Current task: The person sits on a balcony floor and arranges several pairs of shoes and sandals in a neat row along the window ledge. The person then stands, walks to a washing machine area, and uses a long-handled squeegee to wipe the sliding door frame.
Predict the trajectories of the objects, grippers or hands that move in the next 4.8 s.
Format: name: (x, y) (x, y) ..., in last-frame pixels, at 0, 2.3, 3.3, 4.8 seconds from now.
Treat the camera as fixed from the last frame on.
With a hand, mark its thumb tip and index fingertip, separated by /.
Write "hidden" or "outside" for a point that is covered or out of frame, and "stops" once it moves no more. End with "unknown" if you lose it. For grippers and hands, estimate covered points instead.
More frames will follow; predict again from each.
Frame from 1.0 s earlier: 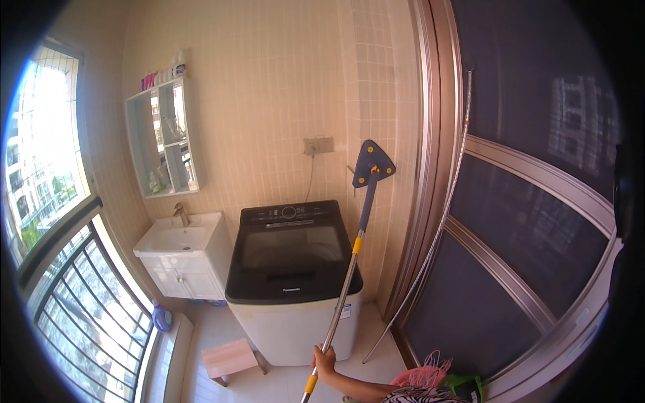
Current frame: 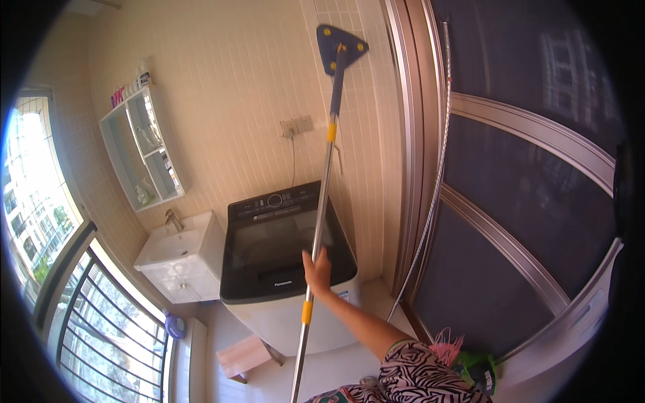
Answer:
long-handled mop with blue triangular head: (321, 207) (288, 210) (364, 190) (351, 238)
right hand: (304, 253)/(314, 249) (322, 209)/(321, 212) (359, 212)/(353, 213) (361, 255)/(359, 257)

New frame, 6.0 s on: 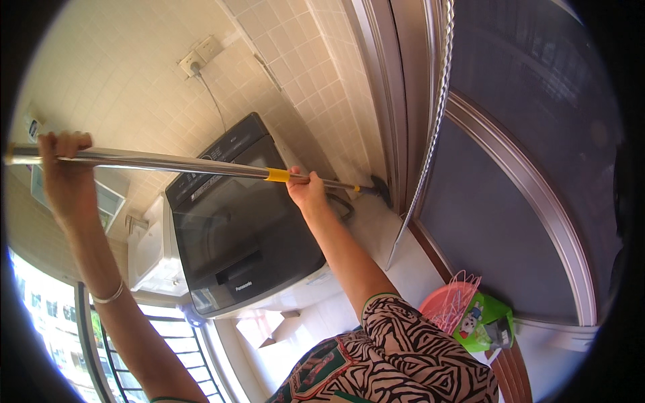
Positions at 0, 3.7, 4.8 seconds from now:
long-handled mop with blue triangular head: (252, 172) (285, 269) (301, 232)
right hand: (311, 173)/(300, 170) (254, 339)/(259, 344) (254, 322)/(256, 328)

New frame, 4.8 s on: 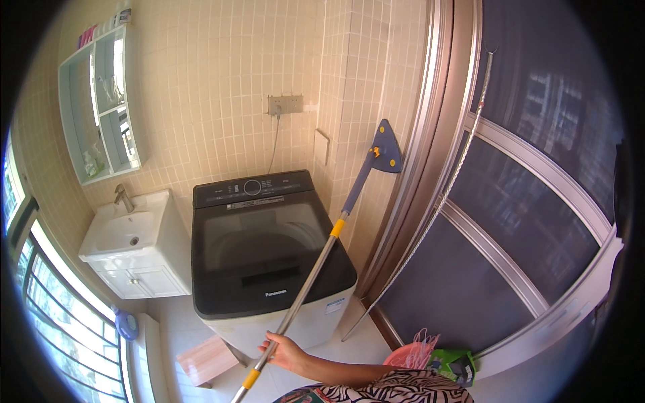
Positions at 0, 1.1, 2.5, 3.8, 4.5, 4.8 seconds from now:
long-handled mop with blue triangular head: (316, 270) (311, 276) (349, 153) (373, 85) (350, 24) (342, 9)
left hand: outside outside (266, 375)/(259, 372) (295, 344)/(287, 342) (296, 286)/(285, 291) (296, 232)/(287, 230)
right hand: (269, 332)/(269, 339) (256, 327)/(260, 335) (331, 181)/(325, 196) (374, 49)/(370, 64) (332, 44)/(337, 51) (321, 41)/(330, 48)

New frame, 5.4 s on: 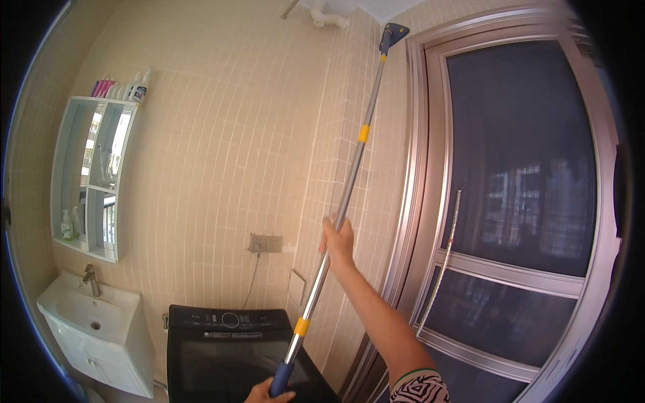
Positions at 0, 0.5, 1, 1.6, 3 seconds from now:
long-handled mop with blue triangular head: (349, 186) (344, 176) (369, 154) (408, 156) (437, 188)
left hand: (295, 393)/(290, 387) outside/(271, 401) outside/(294, 387) outside outside
right hand: (326, 216)/(329, 217) (323, 201)/(327, 204) (355, 168)/(356, 176) (388, 189)/(389, 193) (410, 225)/(416, 224)

